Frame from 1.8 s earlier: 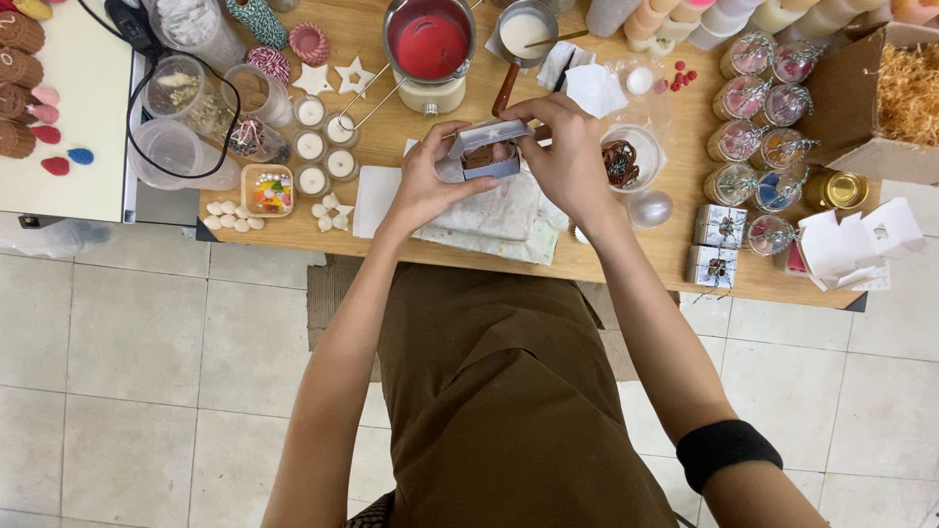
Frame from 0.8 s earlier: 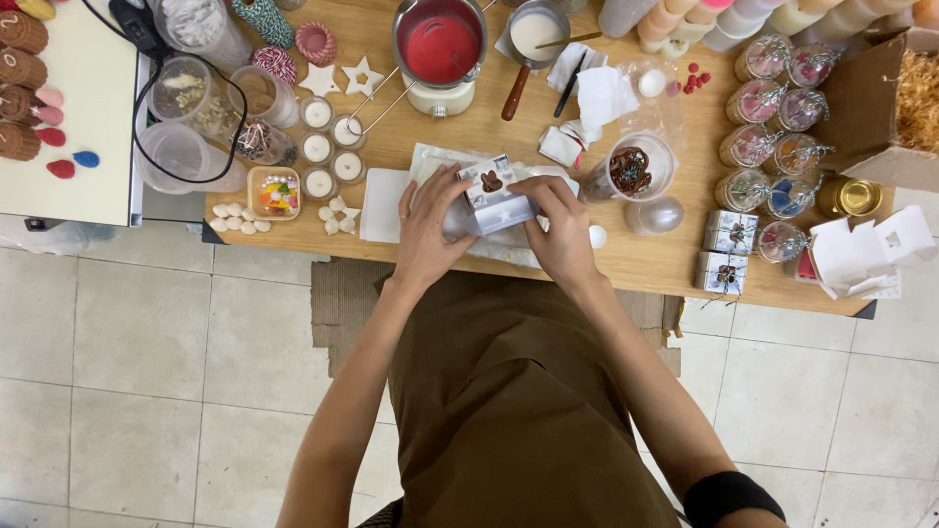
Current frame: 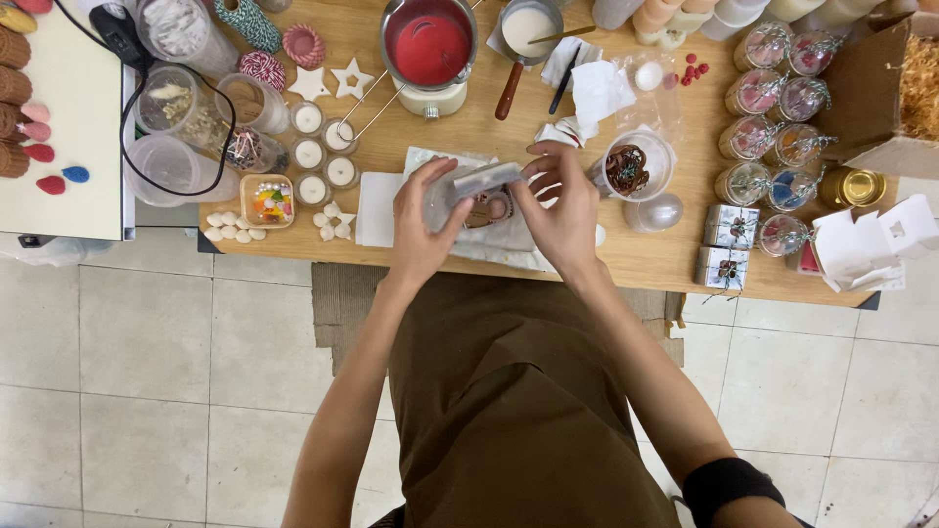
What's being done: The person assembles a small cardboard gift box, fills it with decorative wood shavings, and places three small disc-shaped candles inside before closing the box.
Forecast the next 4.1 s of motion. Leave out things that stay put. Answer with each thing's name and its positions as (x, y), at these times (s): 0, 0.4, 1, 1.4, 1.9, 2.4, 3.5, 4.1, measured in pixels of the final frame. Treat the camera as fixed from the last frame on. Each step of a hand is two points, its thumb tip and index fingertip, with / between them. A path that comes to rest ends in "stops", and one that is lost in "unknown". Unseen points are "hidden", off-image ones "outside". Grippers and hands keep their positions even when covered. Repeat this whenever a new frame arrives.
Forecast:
left hand: (470, 200)/(445, 159) (449, 166)/(433, 149) (451, 186)/(431, 163) (447, 179)/(426, 145) (489, 227)/(483, 185) (498, 222)/(485, 180) (478, 229)/(444, 188) (479, 234)/(455, 206)
right hand: (515, 181)/(533, 151) (499, 193)/(516, 190) (482, 194)/(491, 186) (467, 201)/(483, 178) (517, 193)/(520, 176) (517, 194)/(517, 175) (492, 214)/(479, 189) (491, 215)/(480, 192)

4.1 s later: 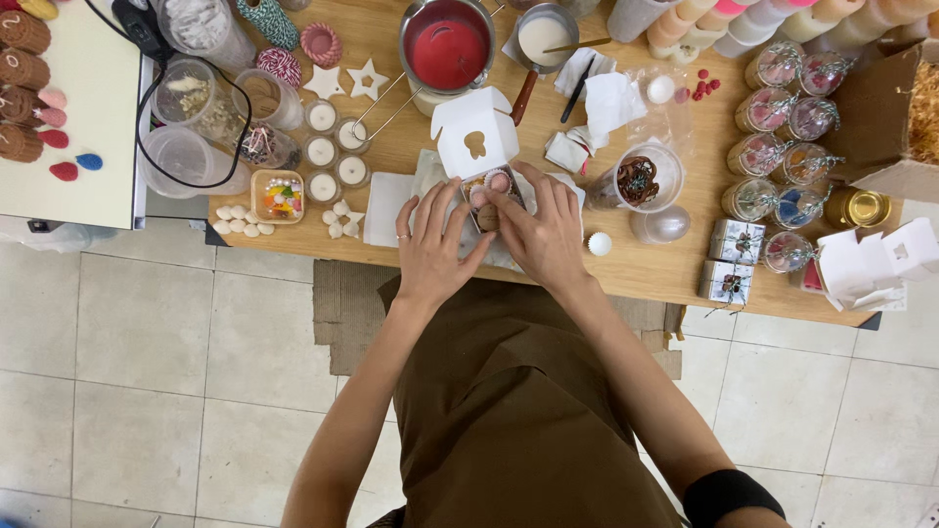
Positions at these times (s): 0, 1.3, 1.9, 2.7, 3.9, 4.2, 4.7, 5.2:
small cardboard gift box with bunny window: (489, 194) (499, 206) (496, 209) (504, 212) stops
left hand: (489, 233)/(467, 204) (473, 241)/(488, 200) (493, 256)/(483, 202) (499, 268)/(503, 208) (490, 246)/(489, 221) stops
right hand: (503, 215)/(493, 191) (547, 204)/(518, 185) (539, 214)/(533, 188) (536, 200)/(544, 187) (534, 193)/(534, 180) (544, 191)/(537, 172) (536, 211)/(534, 177) (532, 210)/(530, 181)

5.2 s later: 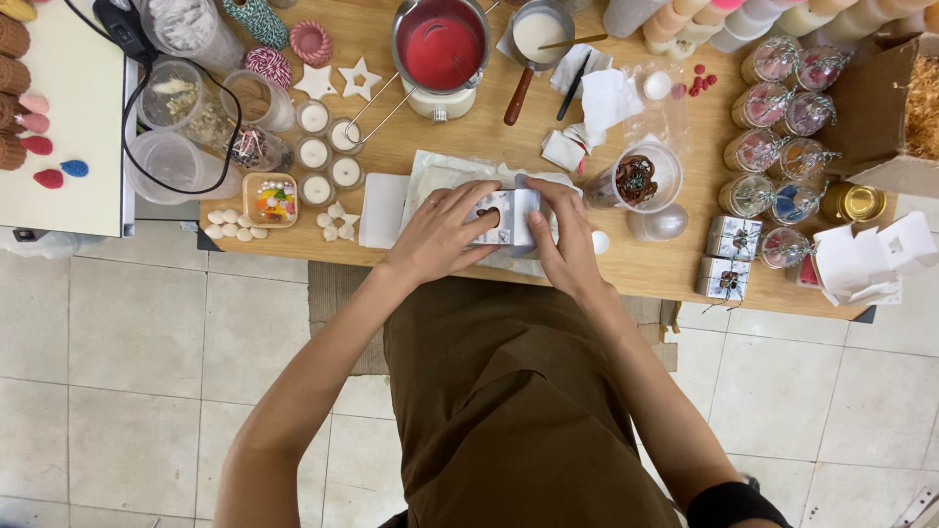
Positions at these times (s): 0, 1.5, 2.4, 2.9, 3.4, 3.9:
left hand: (491, 249)/(492, 218) (491, 250)/(490, 222) (503, 249)/(496, 215) (500, 247)/(492, 213) (500, 249)/(500, 191) (500, 253)/(491, 182)
right hand: (532, 214)/(531, 183) (522, 219)/(527, 188) (524, 209)/(522, 186) (507, 201)/(517, 184) (514, 202)/(520, 186) (518, 261)/(517, 187)

